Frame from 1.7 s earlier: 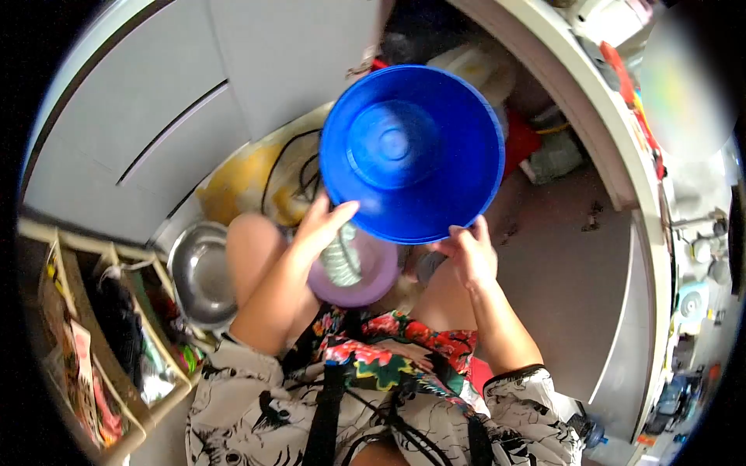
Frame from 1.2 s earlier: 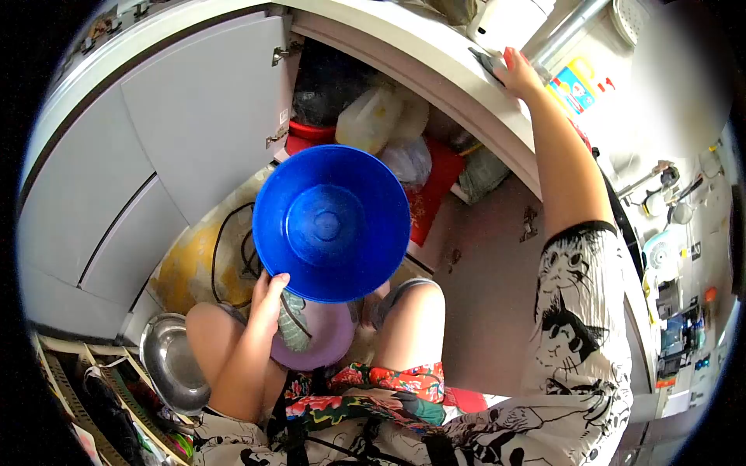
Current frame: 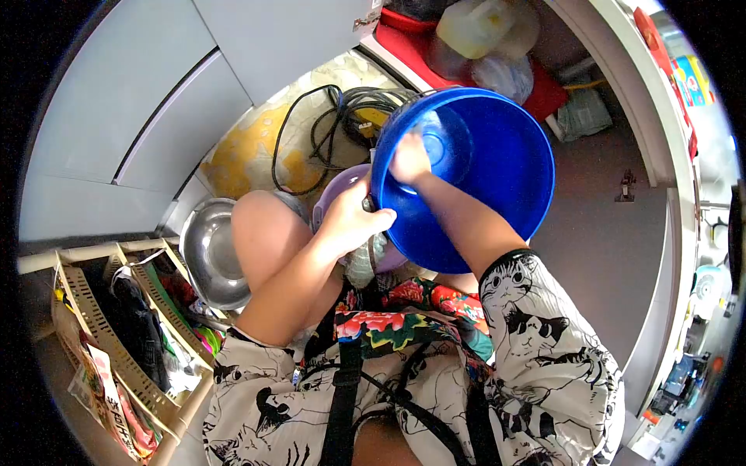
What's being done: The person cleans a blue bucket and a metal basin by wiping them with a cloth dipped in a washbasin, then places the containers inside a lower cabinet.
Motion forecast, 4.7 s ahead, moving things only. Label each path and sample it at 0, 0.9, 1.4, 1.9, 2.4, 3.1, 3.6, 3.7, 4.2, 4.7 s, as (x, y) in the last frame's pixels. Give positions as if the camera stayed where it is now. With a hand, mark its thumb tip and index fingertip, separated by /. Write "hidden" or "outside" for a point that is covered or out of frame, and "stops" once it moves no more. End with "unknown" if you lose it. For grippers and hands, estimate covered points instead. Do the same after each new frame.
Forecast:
blue plastic bucket: (464, 177) (461, 181) (462, 176) (455, 179) (462, 176) (462, 181) (472, 183) (468, 178) (442, 159) (449, 159)
dark gray cloth: (397, 163) (403, 191) (488, 130) (455, 109) (457, 197) (433, 198) (400, 199) (415, 235) (526, 257) (517, 231)
left hand: (392, 213)/(391, 172) (395, 211)/(396, 180) (393, 207)/(390, 174) (393, 211)/(389, 175) (393, 208)/(391, 180) (395, 222)/(393, 178) (395, 217)/(394, 181) (393, 210)/(393, 177) (379, 194)/(377, 166) (378, 200)/(377, 165)
right hand: (393, 164)/(383, 148) (426, 195)/(422, 193) (490, 175)/(490, 168) (479, 105)/(470, 90) (460, 200)/(464, 199) (430, 201)/(423, 194) (407, 212)/(398, 189) (424, 242)/(406, 222) (543, 252)/(548, 244) (532, 236)/(531, 212)

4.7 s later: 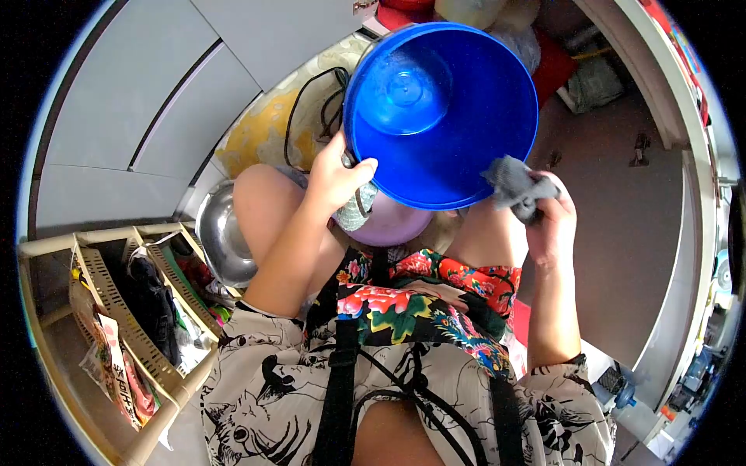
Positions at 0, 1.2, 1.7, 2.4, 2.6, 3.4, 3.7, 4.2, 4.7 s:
blue plastic bucket: (441, 116) (489, 122) (456, 132) (433, 110) (427, 131) (429, 126) (421, 134) (430, 144) (438, 145)
dark gray cloth: (518, 188) (462, 167) hidden outside outside hidden hidden hidden hidden
green striped cloth: (354, 207) (358, 226) (370, 211) (367, 202) (364, 212) (378, 198) (375, 198) (379, 201) (386, 200)
left hand: (371, 159)/(370, 126) (398, 197)/(396, 121) (384, 156)/(389, 138) (373, 141)/(381, 145) (368, 156)/(368, 156) (388, 148)/(390, 155) (383, 150)/(386, 156) (391, 154)/(390, 157) (402, 153)/(402, 158)
right hand: (535, 194)/(533, 168) (473, 121)/(456, 105) unknown

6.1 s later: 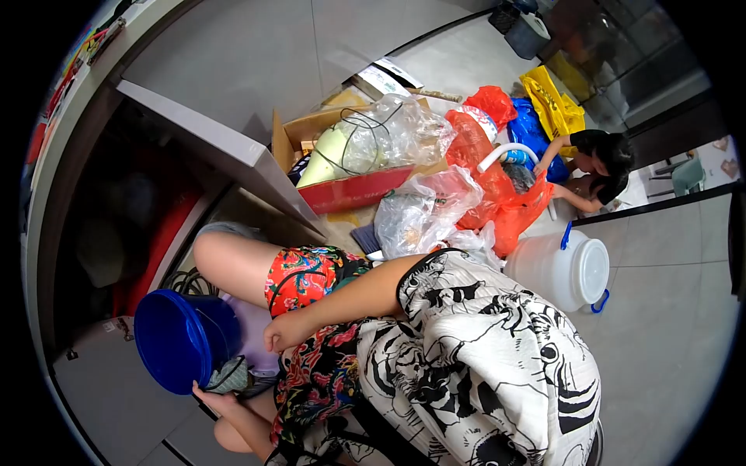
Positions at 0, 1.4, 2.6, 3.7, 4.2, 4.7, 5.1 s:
blue plastic bucket: (183, 340) (186, 335) (175, 316) (139, 138) (118, 152) (125, 148) (125, 148)
green striped cloth: (230, 376) (228, 376) (216, 418) (207, 412) (215, 407) (217, 412) (231, 407)
left hand: (193, 377)/(199, 365) (192, 372)/(199, 359) (181, 410)/(174, 400) (178, 407)/(174, 396) (183, 404)/(182, 395) (188, 406)/(184, 397) (192, 402)/(189, 392)
right hand: (278, 348)/(272, 348) (277, 350)/(269, 348) (183, 362)/(193, 351) (115, 200)/(126, 195) (103, 199)/(112, 194) (113, 197)/(125, 199) (142, 297)/(142, 287)

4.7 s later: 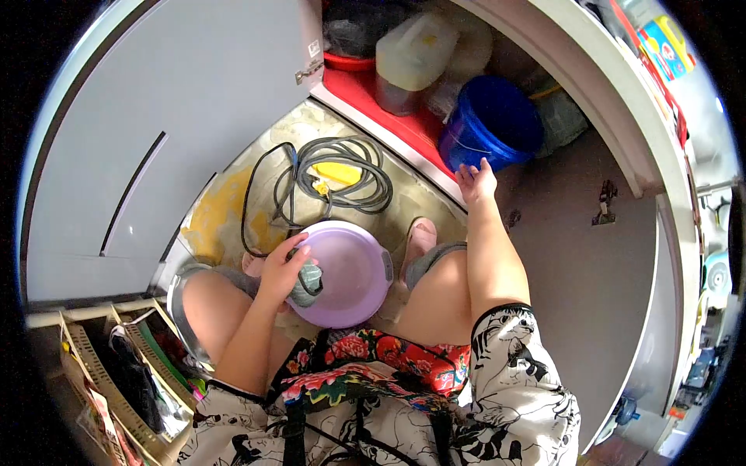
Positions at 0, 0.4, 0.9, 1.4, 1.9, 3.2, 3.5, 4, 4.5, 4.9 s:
stainless steel basin: (181, 312) (181, 312) (181, 312) (181, 312) (199, 312) (234, 171) (318, 160) (356, 192) (345, 191) (344, 189)
green striped cloth: (305, 283) (303, 291) (310, 279) (358, 268) hidden hidden (284, 266) (276, 183) (392, 212) (309, 172)
left hand: (306, 245)/(305, 234) (315, 254)/(313, 241) (339, 277)/(341, 270) (389, 254)/(391, 236) (363, 266)/(368, 253) (305, 251)/(304, 247) (266, 216)/(281, 213) (286, 173)/(256, 150) (390, 226)/(378, 196) (299, 183)/(295, 163)
right hand: (485, 156)/(474, 161) (394, 180)/(395, 174) (257, 209)/(259, 203) (202, 269)/(211, 261) (219, 285)/(229, 283) (315, 184)/(312, 189) (385, 204)/(383, 200) (400, 240)/(397, 232) (394, 239)/(393, 229) (387, 237)/(386, 233)

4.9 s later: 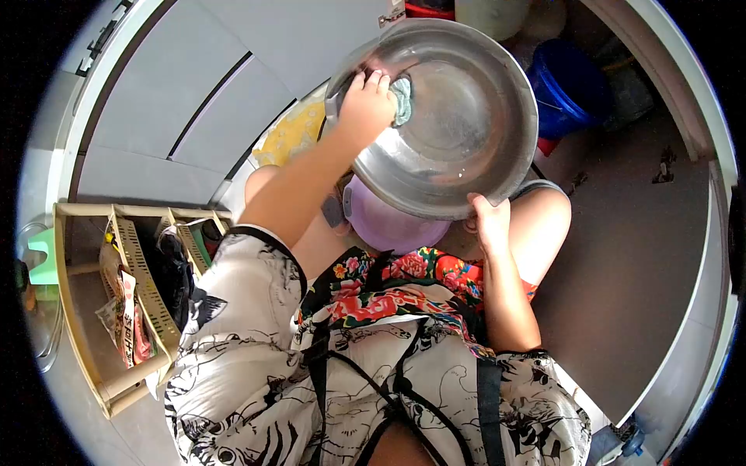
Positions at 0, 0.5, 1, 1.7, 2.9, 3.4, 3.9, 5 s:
stainless steel basin: (434, 119) (418, 124) (439, 128) (408, 135) stops
green striped cloth: (400, 100) (429, 112) (466, 193) (366, 174) (370, 174) stops
left hand: (388, 110)/(385, 87) (416, 119)/(427, 98) (430, 193)/(458, 191) (418, 197)/(433, 192) (440, 187)/(433, 181) (442, 178)/(434, 173) stops

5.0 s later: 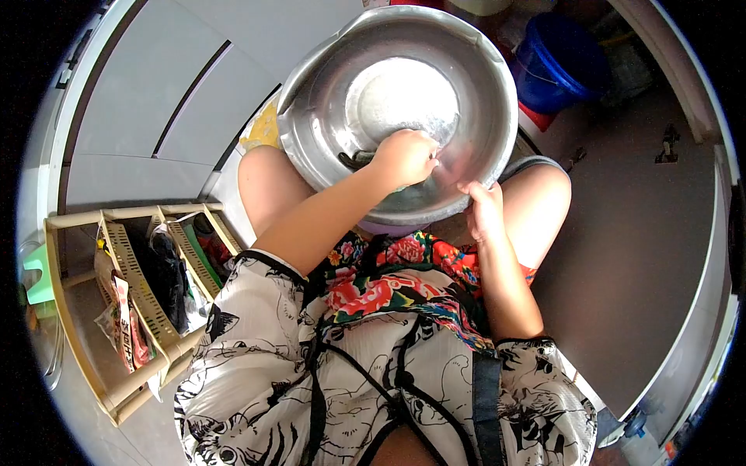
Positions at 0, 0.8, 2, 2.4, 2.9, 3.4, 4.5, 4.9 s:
stainless steel basin: (397, 114) (395, 115) (402, 111) (384, 127) (386, 144) (433, 110) (418, 17) (596, 49)
green striped cloth: (360, 160) (362, 162) (323, 80) (459, 110) (405, 85) (381, 160) (346, 129) (333, 133)
left hand: (435, 160)/(428, 155) (431, 157)/(423, 150) (351, 99)/(364, 94) (452, 112)/(463, 92) (401, 128)/(404, 124) (352, 150)/(369, 146) (333, 108)/(338, 99) (321, 103)/(325, 100)
right hand: (465, 180)/(463, 174) (460, 181)/(460, 173) (452, 178)/(451, 176) (443, 187)/(442, 180) (444, 190)/(441, 179) (482, 175)/(480, 167) (486, 62)/(478, 62) (602, 81)/(585, 77)

